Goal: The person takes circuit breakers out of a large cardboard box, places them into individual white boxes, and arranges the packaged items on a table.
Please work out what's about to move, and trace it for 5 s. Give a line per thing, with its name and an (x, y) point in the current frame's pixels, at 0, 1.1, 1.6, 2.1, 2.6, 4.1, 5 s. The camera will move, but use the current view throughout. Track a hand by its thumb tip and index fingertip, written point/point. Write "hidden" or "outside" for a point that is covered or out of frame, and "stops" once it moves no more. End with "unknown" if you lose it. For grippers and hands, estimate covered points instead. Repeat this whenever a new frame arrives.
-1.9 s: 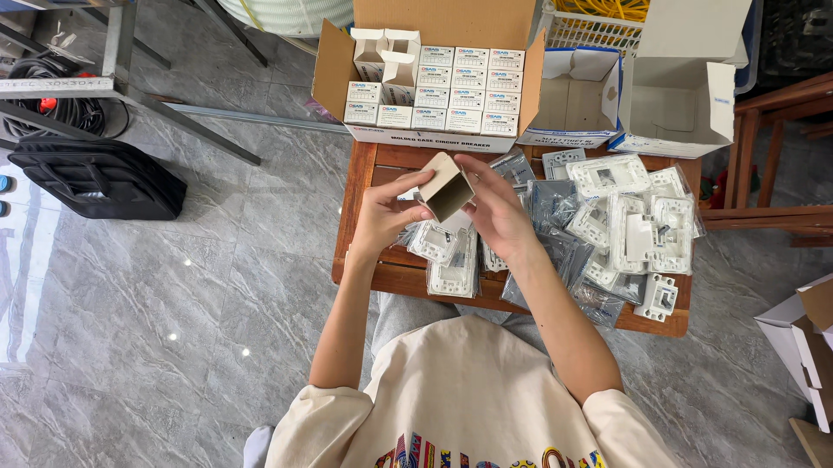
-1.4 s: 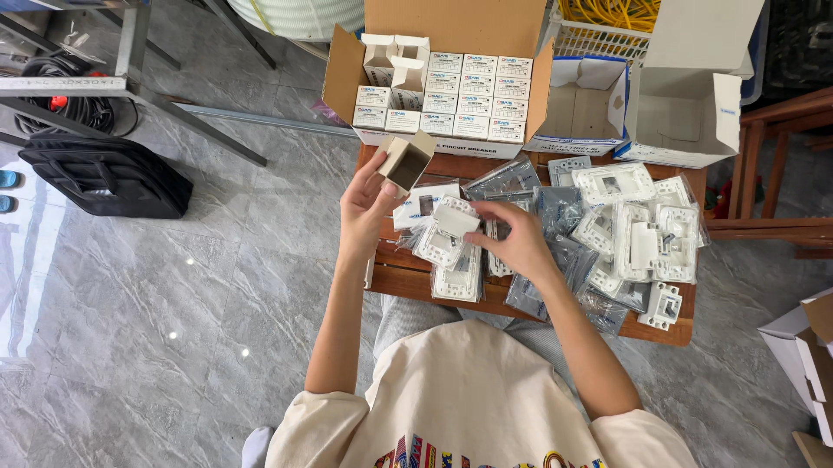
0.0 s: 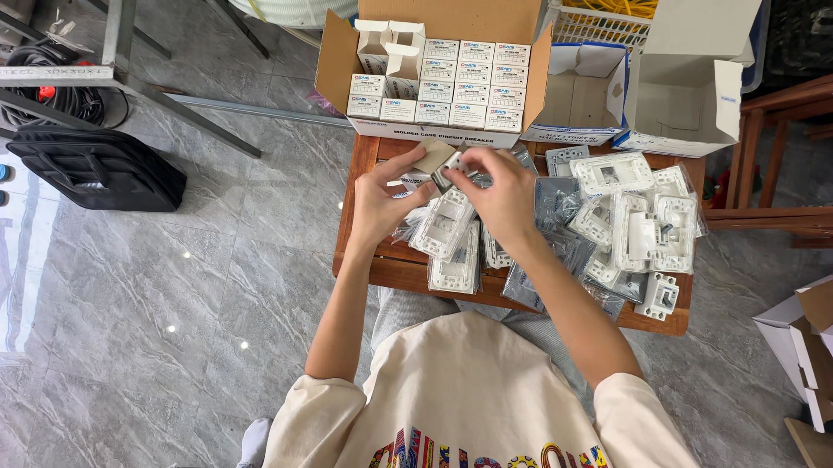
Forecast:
small white product box: (431, 169) (376, 165) (407, 174) (428, 178) (441, 184) (439, 186) (450, 196)
white circuit breaker: (446, 173) (380, 166) (412, 175) (435, 179) (448, 185) (445, 192) hidden
small clear bag of screws: hidden (412, 209) (447, 198) (452, 195) (448, 196) hidden hidden
left hand: (433, 190)/(419, 150) (369, 181)/(353, 155) (397, 185)/(386, 160) (419, 193)/(407, 161) (434, 199)/(424, 166) (438, 180)/(431, 147) (452, 196)/(451, 175)
right hand: (450, 168)/(462, 160) (415, 201)/(415, 197) (448, 206)/(450, 183) (460, 191)/(459, 180) (455, 194)/(449, 193) (447, 189)/(442, 166) (462, 168)/(454, 154)

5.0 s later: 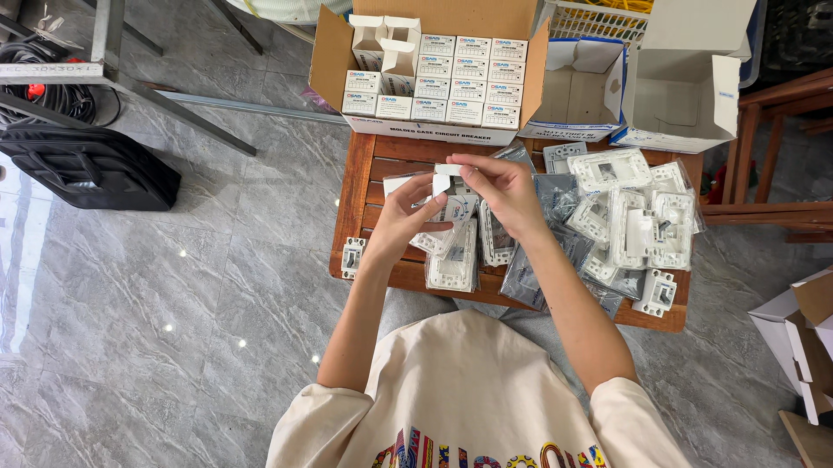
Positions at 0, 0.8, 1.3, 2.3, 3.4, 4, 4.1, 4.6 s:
small white product box: (446, 195) (448, 204) (448, 202) (444, 204) (443, 192) (421, 94) (409, 81) (391, 70)
left hand: (448, 195)/(447, 174) (431, 194)/(437, 183) (434, 193)/(440, 180) (429, 190)/(435, 178) (441, 191)/(439, 179) (386, 143)/(388, 114) stops
right hand: (458, 167)/(450, 153) (456, 186)/(449, 171) (454, 188)/(448, 175) (458, 193)/(446, 180) (444, 201)/(436, 193) (434, 85)/(436, 67) (420, 69)/(422, 52) (388, 60)/(385, 44)

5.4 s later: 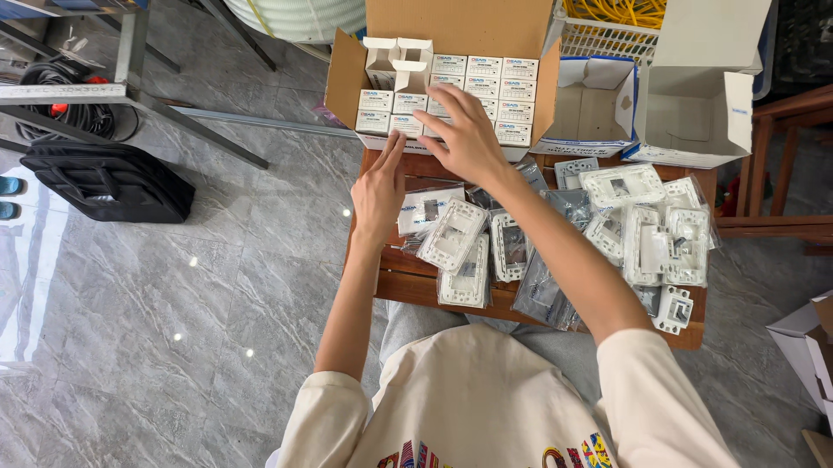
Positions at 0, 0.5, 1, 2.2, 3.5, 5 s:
white circuit breaker: (655, 248) (661, 236) (650, 233) (515, 196) (565, 225) (550, 248)
left hand: (393, 169)/(403, 134) (401, 171)/(407, 137) (411, 168)/(415, 140) (507, 207)/(490, 175) (544, 237)/(528, 190) (413, 110)/(405, 104)
right hand: (418, 137)/(414, 110) (632, 214)/(656, 206) (622, 229)/(654, 216) (516, 200)/(525, 180) (557, 230)/(567, 192) (555, 224)/(555, 228)

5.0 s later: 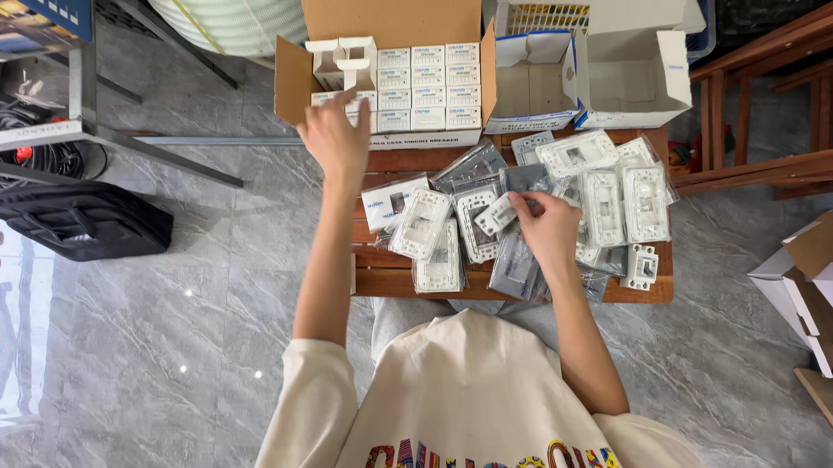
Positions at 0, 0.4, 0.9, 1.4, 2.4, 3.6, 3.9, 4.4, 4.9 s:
small white product box: (357, 74) (356, 70) (380, 103) (463, 189) (454, 197) (434, 175) (440, 179) (448, 180) (398, 153)
white circuit breaker: (497, 214) (502, 210) (502, 210) (502, 210) (502, 210) (497, 206) (488, 179) (466, 180) (404, 148)
left hand: (361, 102)/(352, 97) (352, 84)/(343, 76) (344, 106)/(352, 110) (433, 192)/(436, 179) (437, 209)/(442, 177) (414, 195)/(419, 165) (426, 196)/(436, 167) (441, 198)/(447, 168) (378, 166)/(377, 137)
right hand: (512, 195)/(514, 199) (534, 190)/(538, 184) (510, 195)/(513, 175) (476, 191)/(488, 170) (477, 208)/(458, 180) (512, 220)/(512, 188) (499, 200)/(509, 161) (477, 193)/(469, 165) (442, 191)/(442, 169)

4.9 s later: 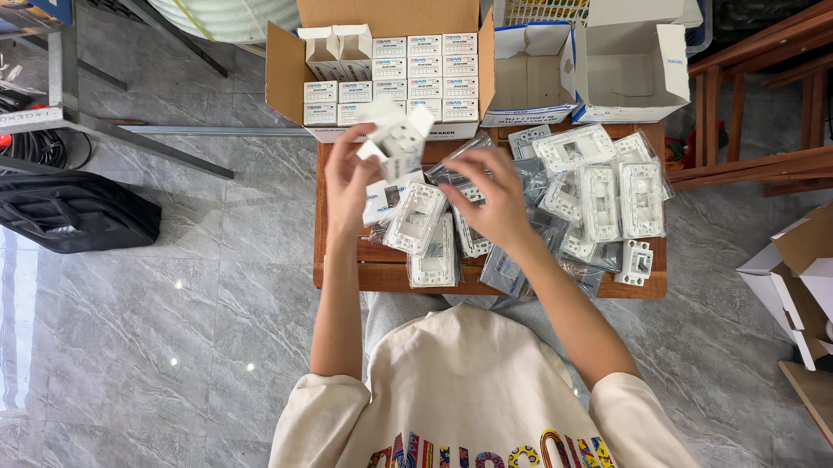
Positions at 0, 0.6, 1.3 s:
white circuit breaker: (402, 139) (383, 146) (400, 157)
white wall plate in clear bag: (415, 218) (418, 221) (425, 181)
right hand: (439, 184)/(440, 163) (423, 261)/(405, 191) (393, 229)/(396, 221)

